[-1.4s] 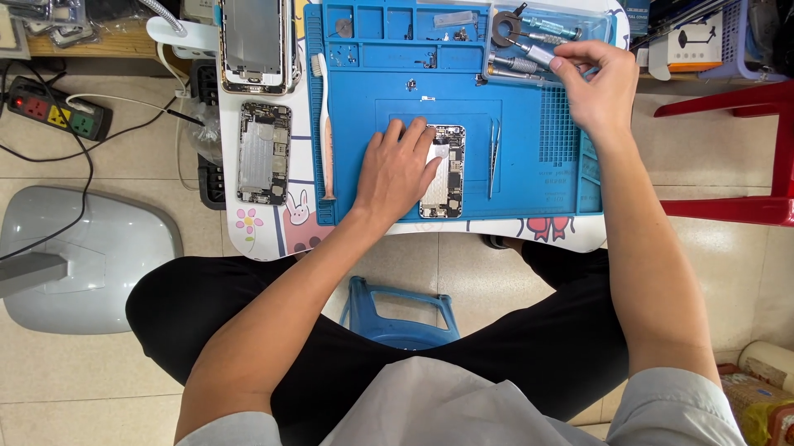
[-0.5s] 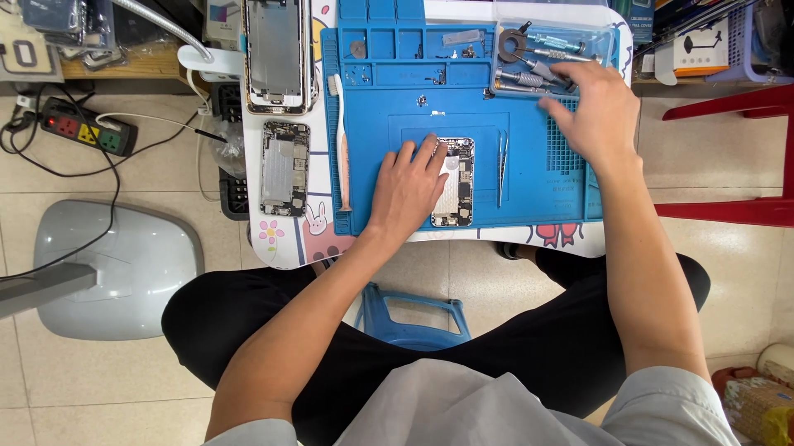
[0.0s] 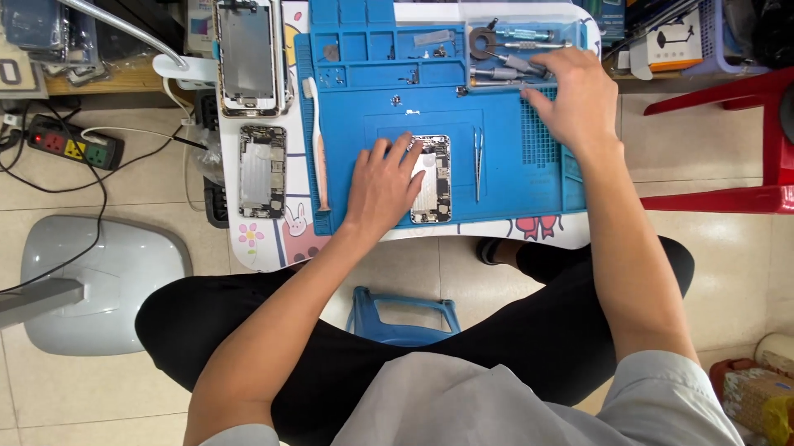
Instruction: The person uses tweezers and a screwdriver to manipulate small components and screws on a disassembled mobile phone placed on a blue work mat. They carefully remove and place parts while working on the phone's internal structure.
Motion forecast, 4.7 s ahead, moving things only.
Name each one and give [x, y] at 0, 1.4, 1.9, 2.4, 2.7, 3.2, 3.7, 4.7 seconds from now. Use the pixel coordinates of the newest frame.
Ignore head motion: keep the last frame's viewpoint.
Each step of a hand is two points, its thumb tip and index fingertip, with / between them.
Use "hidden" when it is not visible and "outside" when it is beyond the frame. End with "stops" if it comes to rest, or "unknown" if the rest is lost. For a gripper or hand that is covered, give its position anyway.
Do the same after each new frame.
metal tweezers: [478, 164] [431, 98] [427, 98] [434, 99] [444, 131] [444, 136] [445, 135] [450, 128]
small metal phone component: [396, 99] [396, 99] [396, 99] [404, 97] [414, 135] [415, 139] [416, 140] hidden
right hand: [525, 91]/[535, 57] [420, 100]/[417, 93] [416, 98]/[414, 92] [425, 99]/[422, 91] [441, 131]/[437, 126] [439, 135]/[436, 134] [438, 133]/[434, 133] [442, 130]/[438, 124]

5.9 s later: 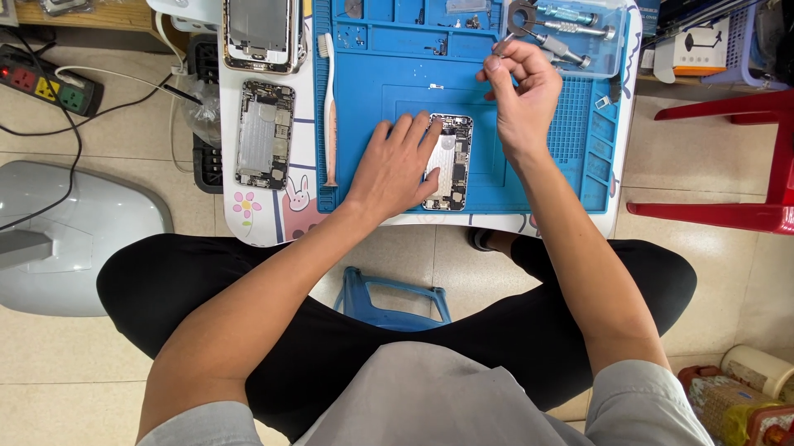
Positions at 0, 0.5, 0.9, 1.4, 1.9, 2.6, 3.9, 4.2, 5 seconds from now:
metal tweezers: [501, 50] [482, 56] [469, 63] [470, 64] [497, 80] [527, 93] [511, 143] [511, 145] [492, 113]
left hand: [440, 168]/[438, 118] [439, 168]/[437, 120] [438, 168]/[438, 116] [442, 167]/[439, 110] [431, 109]/[433, 90] [444, 113]/[455, 114] [449, 116]/[454, 114] [452, 116]/[454, 114] [434, 153]/[435, 127]
right hand: [492, 57]/[495, 54] [463, 58]/[462, 56] [452, 63]/[449, 66] [451, 64]/[450, 65] [474, 84]/[474, 83] [502, 99]/[499, 97] [485, 131]/[480, 136] [487, 131]/[480, 137] [474, 114]/[473, 112]

